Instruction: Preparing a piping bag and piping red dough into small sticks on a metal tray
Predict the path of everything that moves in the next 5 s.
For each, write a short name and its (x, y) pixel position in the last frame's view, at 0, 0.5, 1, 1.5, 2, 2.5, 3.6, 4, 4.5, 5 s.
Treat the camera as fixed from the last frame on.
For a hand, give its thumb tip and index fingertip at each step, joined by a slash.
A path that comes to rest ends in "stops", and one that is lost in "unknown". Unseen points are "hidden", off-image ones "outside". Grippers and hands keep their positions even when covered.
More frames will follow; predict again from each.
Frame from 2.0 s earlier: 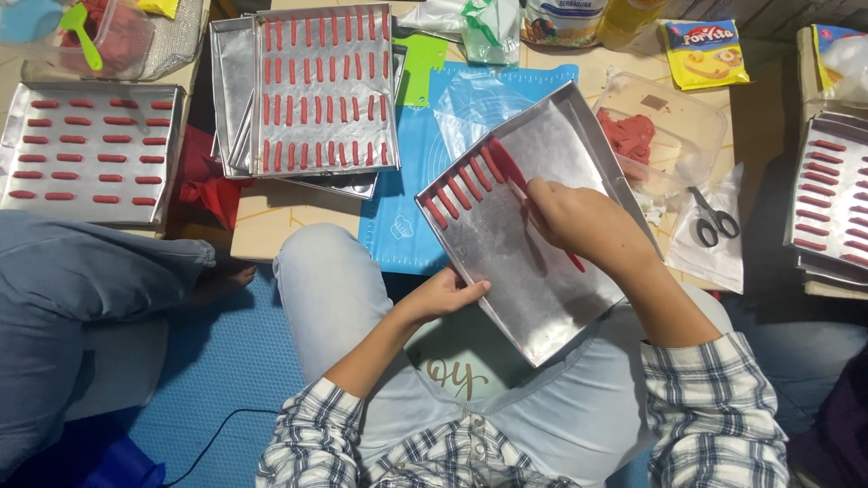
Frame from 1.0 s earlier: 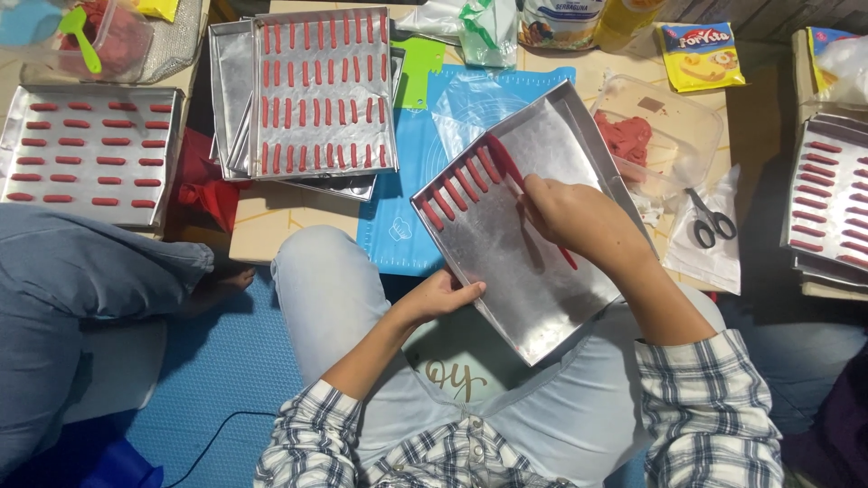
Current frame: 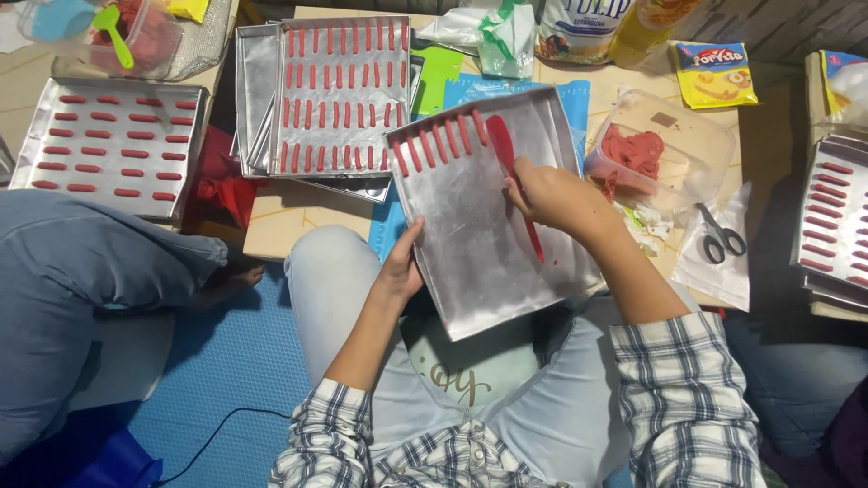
metal baking tray with one row of red dough sticks: (496, 211) (499, 217) (497, 218) (493, 216) (487, 225) (487, 227) (497, 233) (502, 236) (504, 236) (511, 240)
red spatula: (515, 186) (511, 185) (512, 186) (547, 160) (567, 161) (564, 169) (542, 180) (529, 186) (527, 190) (517, 198)
left hand: (422, 222)/(437, 211) (424, 221)/(441, 217) (423, 222)/(442, 217) (411, 216)/(433, 210) (395, 216)/(422, 213) (390, 224)/(416, 218) (400, 231)/(426, 232) (406, 233)/(432, 230) (413, 239)/(434, 227) (423, 238)/(443, 229)
right hand: (511, 180)/(530, 187) (506, 181)/(519, 193) (503, 181)/(519, 192) (545, 174)/(553, 170) (567, 163)/(553, 162) (566, 175)/(552, 174) (546, 185)/(549, 191) (534, 188)/(537, 196) (531, 191)/(535, 199) (527, 195)/(520, 204)

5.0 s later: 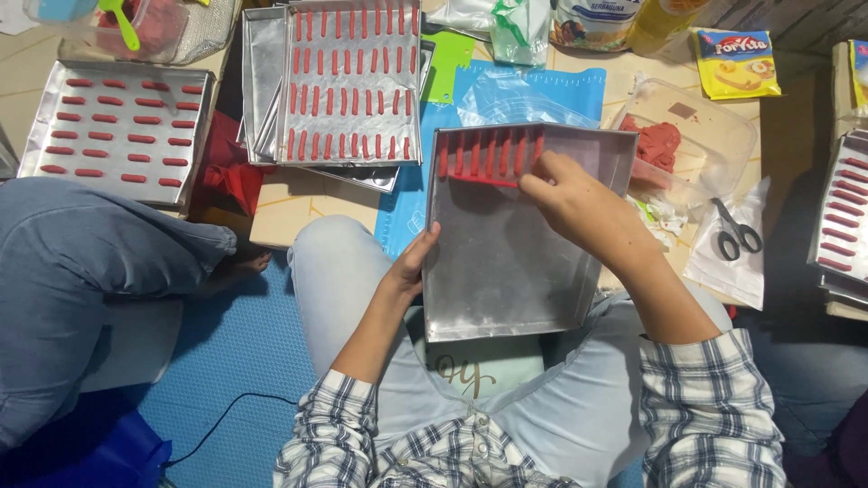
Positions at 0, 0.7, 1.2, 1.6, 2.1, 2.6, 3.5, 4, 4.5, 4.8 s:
metal baking tray with one row of red dough sticks: (521, 230) (523, 231) (520, 230) (518, 231) (513, 231) (510, 231) (448, 173) (451, 177) (447, 176) (479, 199)
red spatula: (529, 187) (520, 189) (536, 187) (554, 193) (625, 162) (631, 168) hidden hidden hidden hidden
piping bag of red dough: (613, 240) (613, 240) (613, 240) (613, 240) (613, 240) (613, 240) (613, 240) (641, 218) (866, 165) (830, 167)
left hand: (431, 227)/(452, 218) (436, 230)/(451, 218) (430, 229)/(448, 220) (425, 226)/(448, 216) (425, 223)/(442, 209) (413, 216)/(432, 208) (377, 206)/(397, 192) (376, 207)/(399, 191) (376, 205)/(394, 190) (429, 222)/(431, 219)
right hand: (540, 184)/(532, 193) (536, 188)/(524, 196) (550, 186)/(543, 193) (563, 193)/(559, 194) (639, 185)/(638, 168) (641, 185)/(640, 165) (607, 215)/(622, 227) (583, 240)/(615, 229) (680, 194)/(681, 174) (709, 165)/(709, 140)

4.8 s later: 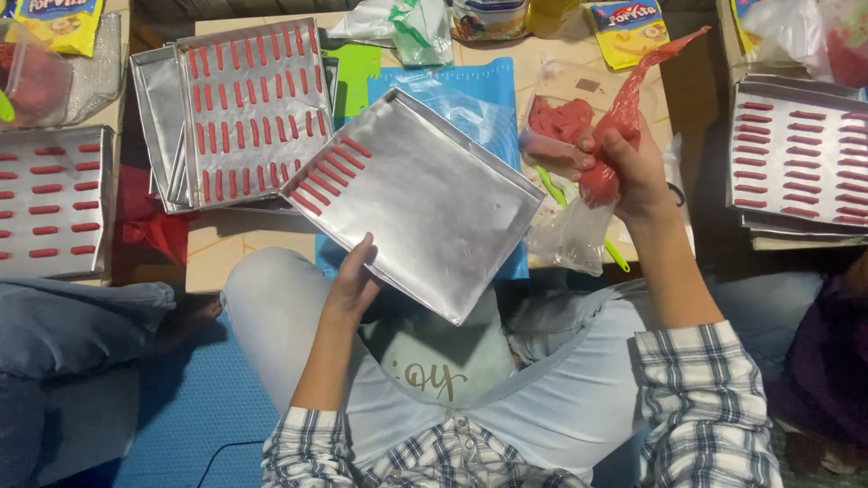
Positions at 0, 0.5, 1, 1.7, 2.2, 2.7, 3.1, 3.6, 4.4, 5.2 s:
metal baking tray with one row of red dough sticks: (414, 203) (422, 201) (418, 199) (415, 196) (414, 195) (415, 195) (410, 191) (407, 179) (456, 180) (473, 188)
piping bag of red dough: (613, 145) (602, 157) (591, 159) (606, 150) (617, 155) (613, 164) (609, 162) (561, 204) (506, 191) (497, 179)
left hand: (366, 237)/(372, 232) (369, 233)/(380, 235) (369, 227)/(380, 229) (362, 220)/(375, 225) (359, 222)/(371, 219) (362, 215)/(372, 222) (377, 222)/(377, 230) (408, 242)/(392, 223) (443, 259)/(434, 234) (460, 266)/(456, 246)
right hand: (609, 133)/(608, 109) (600, 130)/(577, 153) (609, 127)/(577, 152) (585, 125)/(586, 152) (604, 113)/(590, 147) (584, 118)/(585, 152) (581, 122)/(580, 157) (534, 162)/(547, 181) (478, 159)/(493, 159) (466, 146)/(486, 143)

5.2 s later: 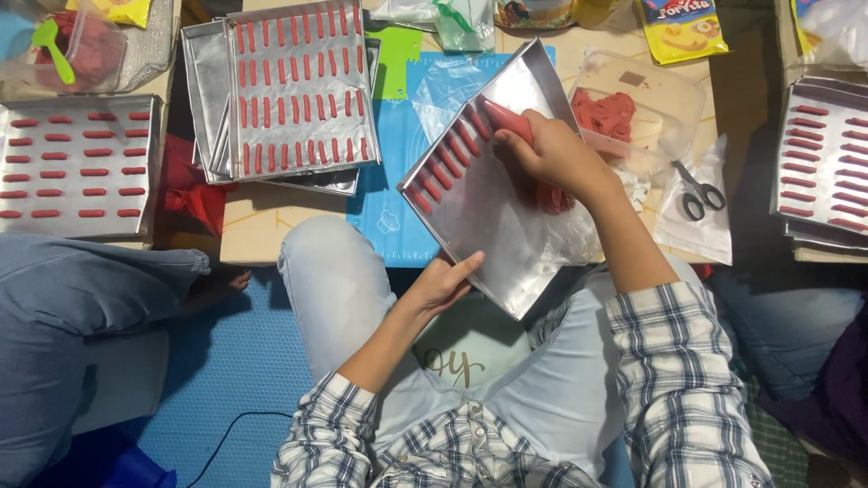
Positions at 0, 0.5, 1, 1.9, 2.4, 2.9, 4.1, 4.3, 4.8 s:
metal baking tray with one row of red dough sticks: (502, 180) (502, 181) (501, 182) (500, 180) (496, 178) (493, 178) (489, 170) stops
left hand: (484, 258)/(480, 238) (482, 257)/(481, 240) (487, 254)/(485, 237) (484, 253)/(479, 233) (475, 255)/(475, 232) (472, 253)/(472, 230) (468, 252)/(463, 227) stops
right hand: (499, 136)/(518, 135) (498, 133)/(514, 136) (499, 134)/(516, 137) (498, 136)/(513, 144) (496, 138)/(512, 147) (497, 143)/(512, 151) (500, 147)/(516, 158) (501, 149)/(515, 158) (511, 151)/(529, 167)

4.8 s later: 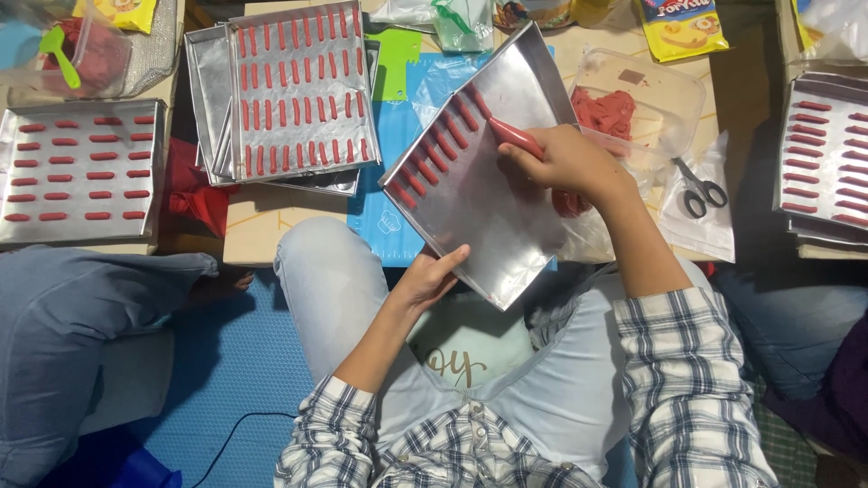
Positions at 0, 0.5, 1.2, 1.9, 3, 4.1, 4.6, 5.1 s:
metal baking tray with one row of red dough sticks: (487, 168) (484, 171) (505, 187) (507, 189) (507, 187) (497, 182) (494, 178) (489, 175)
piping bag of red dough: (553, 165) (566, 154) (563, 149) (557, 150) (558, 150) (553, 152) stops
right hand: (508, 152)/(527, 168) (530, 131)/(545, 144) (530, 120)/(549, 136) (522, 120)/(542, 132) (523, 120)/(540, 134) (516, 124)/(534, 140) (514, 129)/(536, 146) (514, 132)/(536, 151)

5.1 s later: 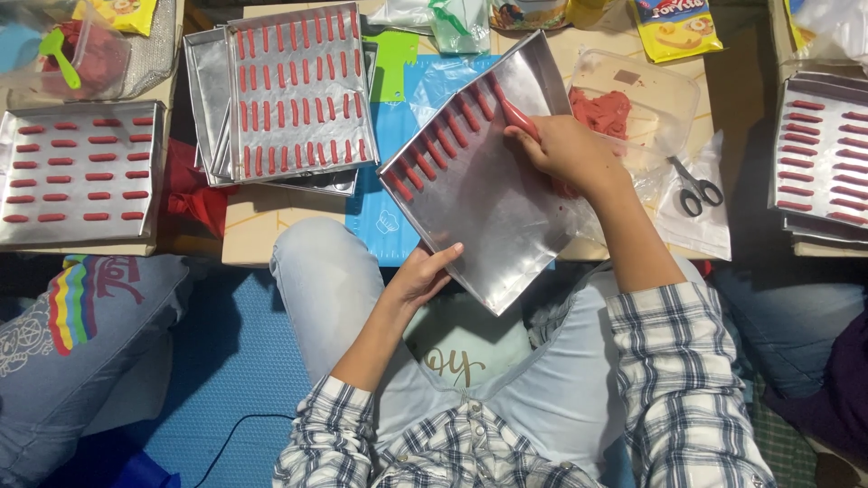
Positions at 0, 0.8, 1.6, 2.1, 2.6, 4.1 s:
metal baking tray with one row of red dough sticks: (488, 174) (488, 173) (494, 187) (506, 194) stops
piping bag of red dough: (549, 153) (549, 156) (567, 150) (572, 145) stops
right hand: (513, 131)/(535, 150) (513, 136)/(536, 155) (536, 116)/(553, 132) (543, 109)/(562, 123) stops

